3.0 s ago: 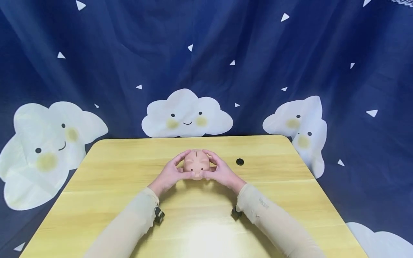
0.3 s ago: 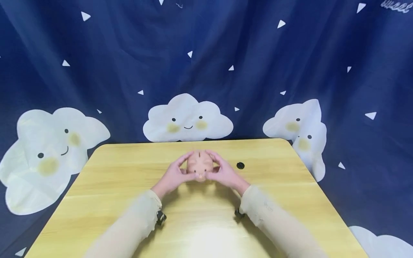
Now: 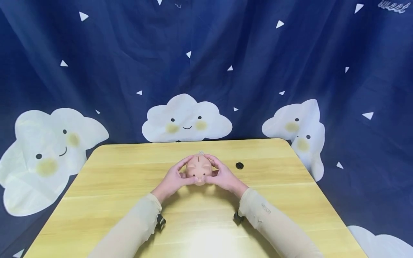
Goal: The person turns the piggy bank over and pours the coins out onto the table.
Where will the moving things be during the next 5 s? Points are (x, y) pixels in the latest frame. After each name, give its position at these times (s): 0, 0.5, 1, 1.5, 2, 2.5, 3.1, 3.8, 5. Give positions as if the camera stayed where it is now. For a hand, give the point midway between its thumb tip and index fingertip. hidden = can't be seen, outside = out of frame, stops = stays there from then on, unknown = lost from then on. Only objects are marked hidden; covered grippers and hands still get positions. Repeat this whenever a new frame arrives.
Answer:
pink piggy bank: (199, 169) (198, 170) (198, 171) (197, 170) (197, 157) (199, 170) stops
left hand: (194, 167) (192, 168) (192, 166) (191, 166) (192, 155) (194, 167) stops
right hand: (201, 167) (202, 167) (202, 166) (200, 165) (202, 155) (202, 168) stops

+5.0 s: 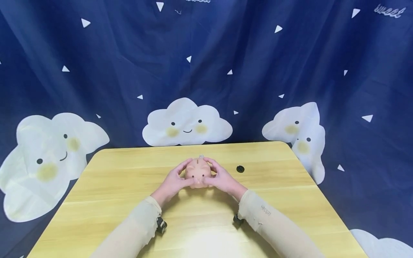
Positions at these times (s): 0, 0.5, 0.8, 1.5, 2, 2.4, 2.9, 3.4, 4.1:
pink piggy bank: (198, 173) (198, 173) (197, 174) (197, 174) (198, 173) (198, 174) (196, 176) (200, 159) (198, 174)

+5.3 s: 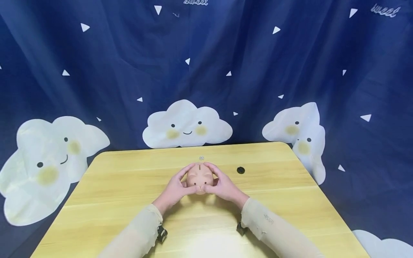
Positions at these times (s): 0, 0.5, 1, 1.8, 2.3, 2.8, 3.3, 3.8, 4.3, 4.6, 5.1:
pink piggy bank: (200, 178) (199, 179) (199, 172) (200, 175) (197, 173) (197, 168) (199, 161) (200, 170) (198, 148) (198, 173) (197, 173)
left hand: (196, 177) (194, 174) (193, 164) (194, 171) (192, 168) (191, 165) (193, 159) (194, 165) (193, 152) (194, 169) (193, 169)
right hand: (201, 176) (201, 173) (200, 164) (202, 170) (200, 168) (199, 163) (201, 158) (202, 164) (202, 150) (202, 169) (200, 168)

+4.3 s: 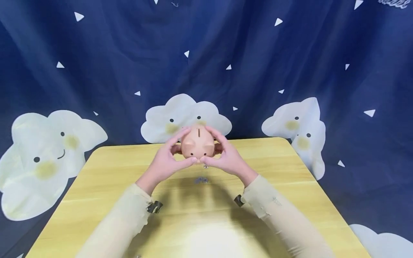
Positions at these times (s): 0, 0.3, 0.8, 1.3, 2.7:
pink piggy bank: (197, 144) (197, 169) (196, 169) hidden (186, 160)
left hand: (192, 148) (193, 165) (192, 165) unknown
right hand: (202, 147) (201, 165) (199, 165) unknown

